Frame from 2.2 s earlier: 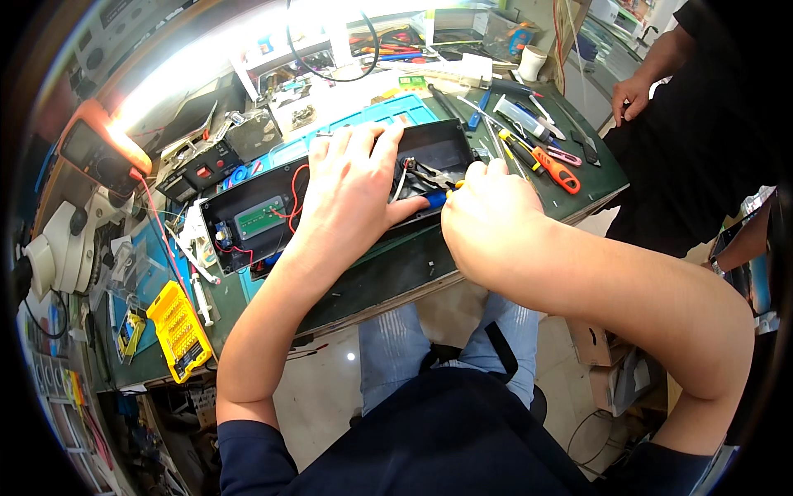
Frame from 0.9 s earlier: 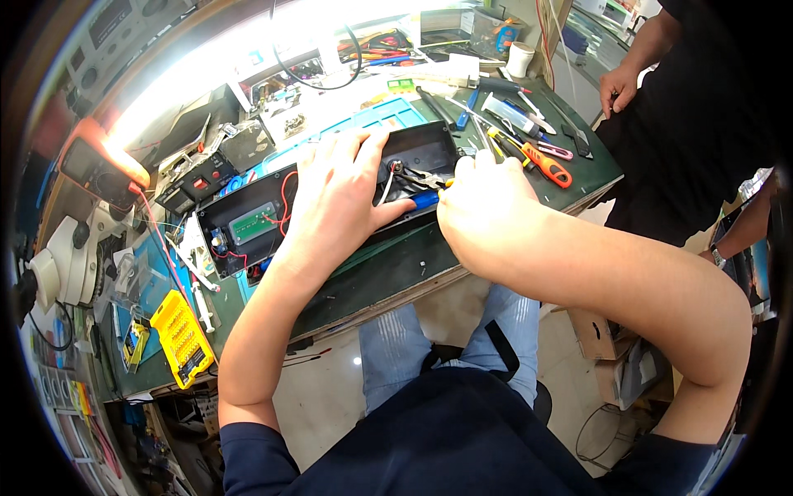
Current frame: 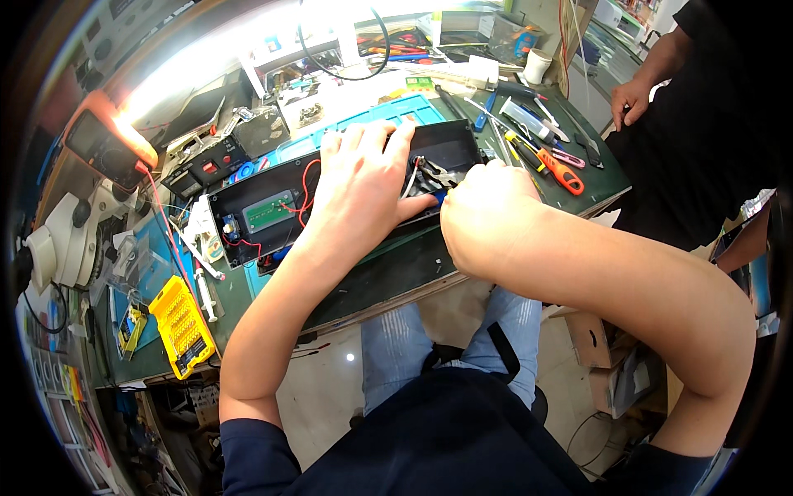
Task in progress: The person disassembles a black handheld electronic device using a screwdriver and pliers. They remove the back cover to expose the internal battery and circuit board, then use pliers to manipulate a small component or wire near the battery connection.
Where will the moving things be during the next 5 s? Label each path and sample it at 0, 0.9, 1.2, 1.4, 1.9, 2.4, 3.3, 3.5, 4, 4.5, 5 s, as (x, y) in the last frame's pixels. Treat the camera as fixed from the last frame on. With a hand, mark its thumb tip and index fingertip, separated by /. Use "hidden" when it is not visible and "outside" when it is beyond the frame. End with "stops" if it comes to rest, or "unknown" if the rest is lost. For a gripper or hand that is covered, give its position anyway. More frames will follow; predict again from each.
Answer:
yellow-handled pliers: (449, 181) (461, 180) (452, 183) (457, 178) (531, 130) (543, 153) stops
long black device casing with circuit board: (344, 192) (345, 191) (344, 190) (343, 190) (361, 183) (374, 173) (384, 174) (381, 174) (383, 176) (391, 174) (391, 172)
left hand: (423, 199)/(408, 123) (420, 198)/(406, 121) (421, 199)/(406, 122) (421, 199)/(407, 122) (425, 190)/(416, 150) (403, 179)/(425, 150) (395, 178)/(405, 160) (385, 176)/(388, 166) (378, 173)/(382, 165) (397, 178)/(404, 164) (395, 178)/(405, 160)
right hand: (481, 257)/(482, 233) (486, 234)/(489, 215) (483, 270)/(474, 220) (487, 247)/(480, 205) (522, 156)/(528, 143) (458, 174)/(461, 111) (438, 200)/(437, 131) stops

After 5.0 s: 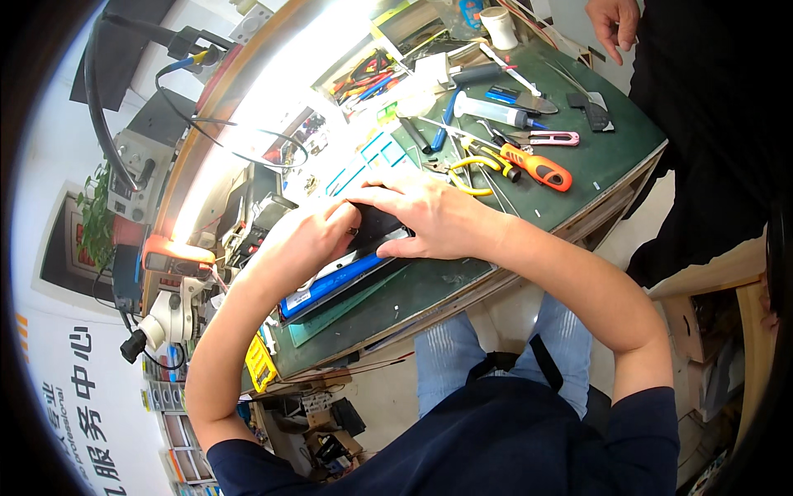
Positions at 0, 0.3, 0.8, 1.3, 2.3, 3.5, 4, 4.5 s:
left hand: (350, 241)/(349, 225) (350, 239)/(348, 225) (349, 238)/(350, 222) (349, 240)/(346, 223) (347, 240)/(344, 213) (342, 246)/(365, 223) (345, 238)/(359, 222) (344, 235)/(347, 219)

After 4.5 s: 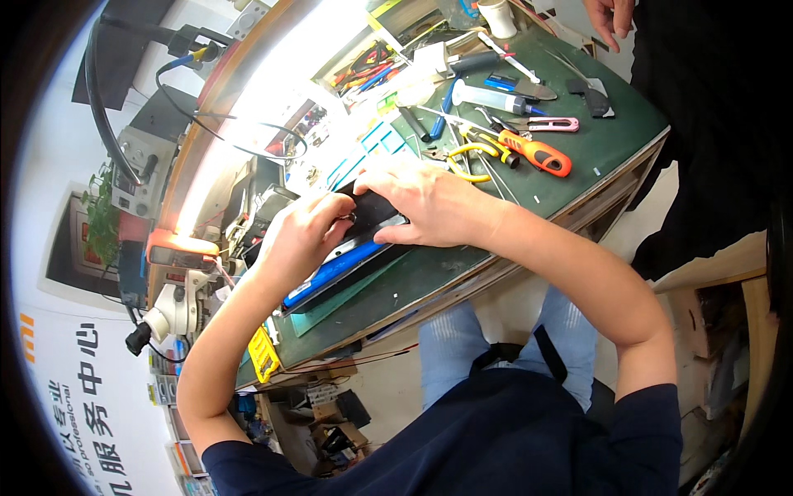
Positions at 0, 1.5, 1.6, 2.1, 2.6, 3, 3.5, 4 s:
yellow-handled pliers: (466, 159) (391, 201) (388, 203) (396, 209) (363, 185) (389, 205) (389, 212) (375, 188)
long black device casing with circuit board: (332, 231) (322, 241) stops
right hand: (382, 241)/(358, 186) (417, 212)/(410, 177) (414, 215)/(407, 179) (427, 223)/(421, 189) (390, 176)/(366, 159) (421, 228)/(413, 189) (422, 234)/(421, 200) (410, 189)/(392, 165)

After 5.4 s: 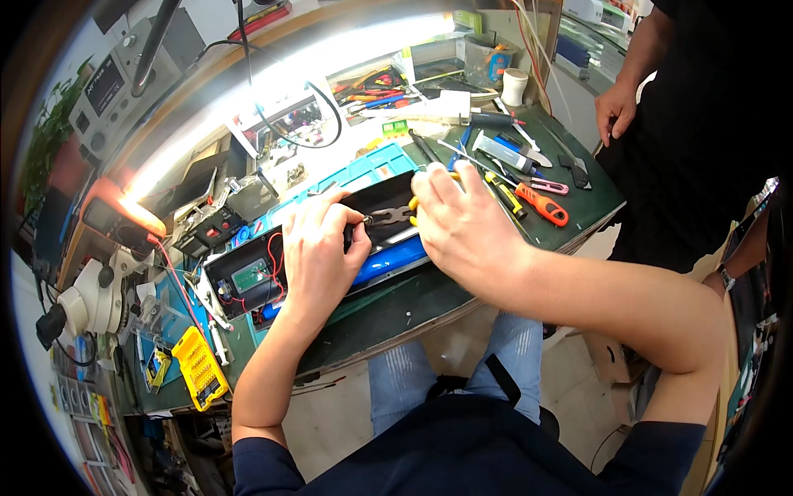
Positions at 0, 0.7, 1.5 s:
right hand: (439, 230)/(432, 203) (441, 247)/(437, 217) (440, 234)/(430, 198)

